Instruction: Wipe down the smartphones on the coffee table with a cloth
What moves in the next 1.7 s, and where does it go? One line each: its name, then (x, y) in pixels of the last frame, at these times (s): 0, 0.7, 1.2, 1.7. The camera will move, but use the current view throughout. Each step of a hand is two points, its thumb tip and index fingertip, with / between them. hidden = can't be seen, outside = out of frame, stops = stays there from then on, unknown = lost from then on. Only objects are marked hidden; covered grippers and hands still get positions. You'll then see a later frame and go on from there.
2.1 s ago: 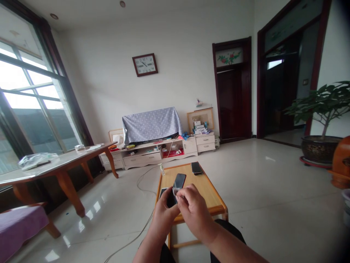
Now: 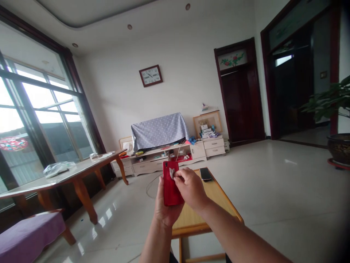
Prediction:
red smartphone: (172, 184) (172, 196) (173, 200) (171, 203)
small white wiping cloth: (172, 173) (165, 207) (168, 196) (168, 177)
left hand: (164, 178)/(175, 174) (163, 193)/(179, 191) (165, 195)/(178, 192) (164, 197)/(177, 193)
right hand: (178, 177)/(176, 178) (174, 205)/(171, 208) (176, 198)/(174, 201) (173, 184)/(171, 185)

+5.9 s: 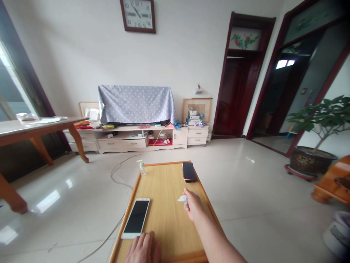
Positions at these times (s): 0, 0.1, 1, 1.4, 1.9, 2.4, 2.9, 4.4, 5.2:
white smartphone: (137, 217) (137, 217) (154, 223) (167, 223) (166, 212) (170, 216) (171, 234) outside outside
small white wiping cloth: (183, 199) (180, 209) (186, 231) (183, 218) (169, 217) (172, 222) (173, 249) outside outside
right hand: (185, 188)/(185, 194) (182, 196)/(181, 203) (190, 226)/(189, 229) (185, 215)/(185, 215) (170, 223)/(166, 215) (174, 235)/(168, 222) outside/(169, 249) outside outside

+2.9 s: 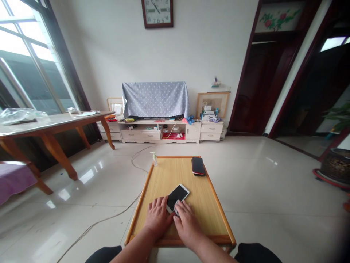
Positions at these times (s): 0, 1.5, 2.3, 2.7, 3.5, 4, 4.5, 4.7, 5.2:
white smartphone: (177, 198) (175, 221) (180, 228) (180, 221) (178, 195) (177, 194) (174, 194) (177, 193) (178, 192)
small white wiping cloth: (177, 206) (172, 238) (177, 244) (180, 237) (179, 189) (175, 190) (178, 183) (169, 191) (170, 192)
left hand: (172, 213)/(169, 198) (168, 246)/(164, 219) (169, 255)/(168, 227) (175, 245)/(170, 221) (173, 204)/(170, 194) (172, 204)/(167, 192) (173, 205)/(165, 189) (169, 203)/(166, 190) (168, 201)/(166, 188)
right hand: (177, 218)/(174, 206) outside/(169, 240) (173, 262)/(171, 241) (182, 242)/(177, 236) (178, 200)/(176, 191) (173, 200)/(173, 192) (174, 191)/(175, 187) (168, 197)/(166, 191) (169, 200)/(167, 193)

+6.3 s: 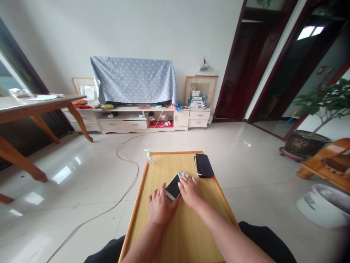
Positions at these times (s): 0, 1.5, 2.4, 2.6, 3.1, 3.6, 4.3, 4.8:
small white wiping cloth: (182, 175) (169, 186) (170, 182) (177, 175) (182, 177) (181, 194) (184, 198) (183, 198)
left hand: (175, 198)/(166, 184) (168, 197)/(164, 184) (171, 198)/(165, 184) (172, 198)/(164, 185) (174, 197)/(166, 186) (176, 201)/(171, 193) (161, 186)/(163, 187) unknown
right hand: (180, 186)/(177, 180) (168, 193)/(165, 187) (170, 187)/(166, 182) (172, 182)/(171, 175) (179, 189)/(178, 179) (188, 199)/(182, 196) (191, 202)/(186, 197) (188, 202)/(184, 199)

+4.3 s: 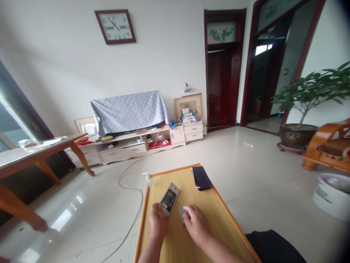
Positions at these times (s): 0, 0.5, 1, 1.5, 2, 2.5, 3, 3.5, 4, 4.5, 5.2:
white smartphone: (169, 199) (169, 203) (169, 206) (168, 212) (164, 211) stops
small white wiping cloth: (182, 213) (181, 213) (181, 215) (175, 212) (169, 198) (159, 206) (155, 208) (164, 197) (169, 196) (163, 206) (159, 207)
right hand: (188, 215)/(184, 211) (186, 217)/(182, 214) (184, 218)/(183, 221) (178, 213)/(176, 215) (167, 213)/(168, 203) (159, 217)/(159, 209) (157, 214)/(155, 208) (163, 211)/(161, 203) (167, 211)/(168, 201) (164, 221)/(163, 210) (158, 220)/(157, 216)

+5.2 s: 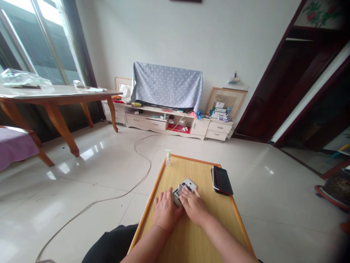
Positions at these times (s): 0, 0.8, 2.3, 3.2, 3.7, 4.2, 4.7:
white smartphone: (183, 192) (184, 191) (185, 203) (185, 199) (187, 201) (184, 203) (182, 202)
small white wiping cloth: (182, 188) (193, 181) (197, 214) (195, 201) (190, 203) (194, 198) (191, 192)
left hand: (178, 204)/(172, 190) (180, 205)/(174, 191) (183, 202)/(178, 192) (183, 211)/(184, 194) (184, 212)/(183, 194) (182, 220)/(176, 199) (179, 215)/(175, 200)
right hand: (179, 200)/(176, 194) (189, 194)/(188, 186) (196, 218)/(197, 207) (196, 207)/(193, 198) (190, 206)/(187, 206) (194, 198)/(192, 194) (186, 208)/(184, 197)

